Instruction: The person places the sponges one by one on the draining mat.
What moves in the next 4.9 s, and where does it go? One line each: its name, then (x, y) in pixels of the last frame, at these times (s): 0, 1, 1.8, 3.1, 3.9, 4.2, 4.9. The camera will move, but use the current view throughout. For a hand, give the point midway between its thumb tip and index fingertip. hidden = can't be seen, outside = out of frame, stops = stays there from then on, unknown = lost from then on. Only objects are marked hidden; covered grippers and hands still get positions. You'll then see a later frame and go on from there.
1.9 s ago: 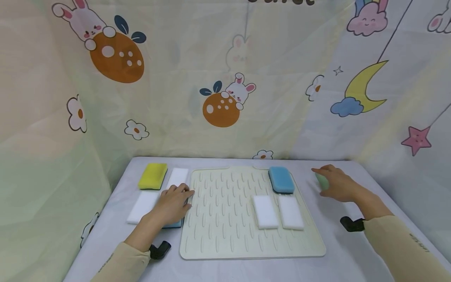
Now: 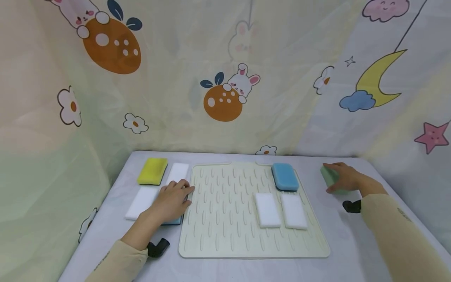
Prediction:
green sponge: (334, 178) (338, 181) (331, 181) (319, 177) (302, 175) (296, 174) (283, 174)
right hand: (329, 178) (331, 180) (324, 178) (309, 174) (293, 171) (286, 170) (272, 170)

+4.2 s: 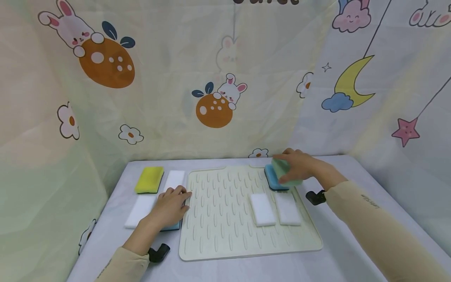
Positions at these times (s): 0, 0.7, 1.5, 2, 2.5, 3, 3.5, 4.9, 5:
green sponge: (285, 172) (273, 173) (262, 174) (257, 174) (254, 176) stops
right hand: (276, 169) (264, 170) (254, 171) (248, 173) (245, 174) (244, 175) (244, 175) (248, 172) (249, 171)

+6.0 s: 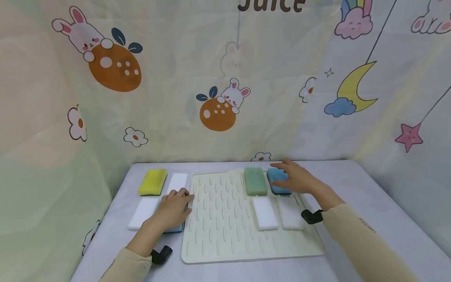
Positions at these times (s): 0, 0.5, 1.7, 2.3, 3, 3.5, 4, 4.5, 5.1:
blue sponge: (173, 222) (173, 222) (173, 222) (173, 222) (173, 222) (175, 214) (175, 213) (175, 212) (179, 206)
left hand: (193, 204) (194, 204) (193, 202) (194, 203) (184, 212) (180, 215) (178, 215) (178, 214) (183, 207)
right hand: (274, 175) (287, 180) (299, 201) stops

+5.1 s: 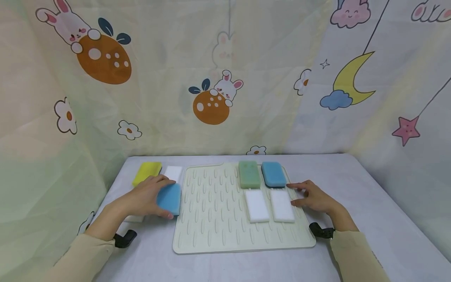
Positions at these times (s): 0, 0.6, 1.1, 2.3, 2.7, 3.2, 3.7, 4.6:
blue sponge: (168, 200) (176, 190) (183, 183) (206, 175) (213, 173) (217, 173) stops
left hand: (175, 201) (182, 190) (189, 182) (212, 174) (219, 172) stops

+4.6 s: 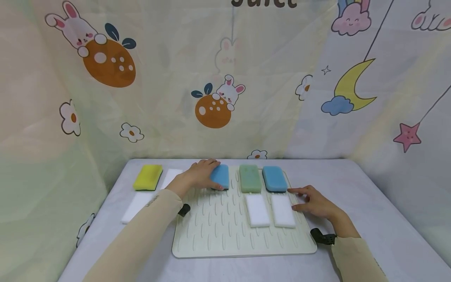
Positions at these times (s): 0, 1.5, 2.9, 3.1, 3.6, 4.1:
left hand: (223, 176) (189, 179) (180, 182) stops

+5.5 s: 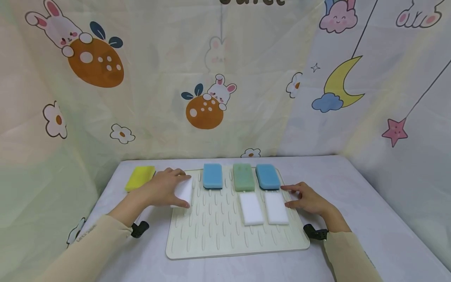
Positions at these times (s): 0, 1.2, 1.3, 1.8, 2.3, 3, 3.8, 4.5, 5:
white sponge: (183, 192) (209, 189) (210, 190) (217, 192) (221, 193) stops
left hand: (190, 193) (216, 190) (218, 190) (226, 193) (229, 193) (231, 196) (224, 191) (207, 184) (192, 181)
right hand: (285, 198) (281, 179) stops

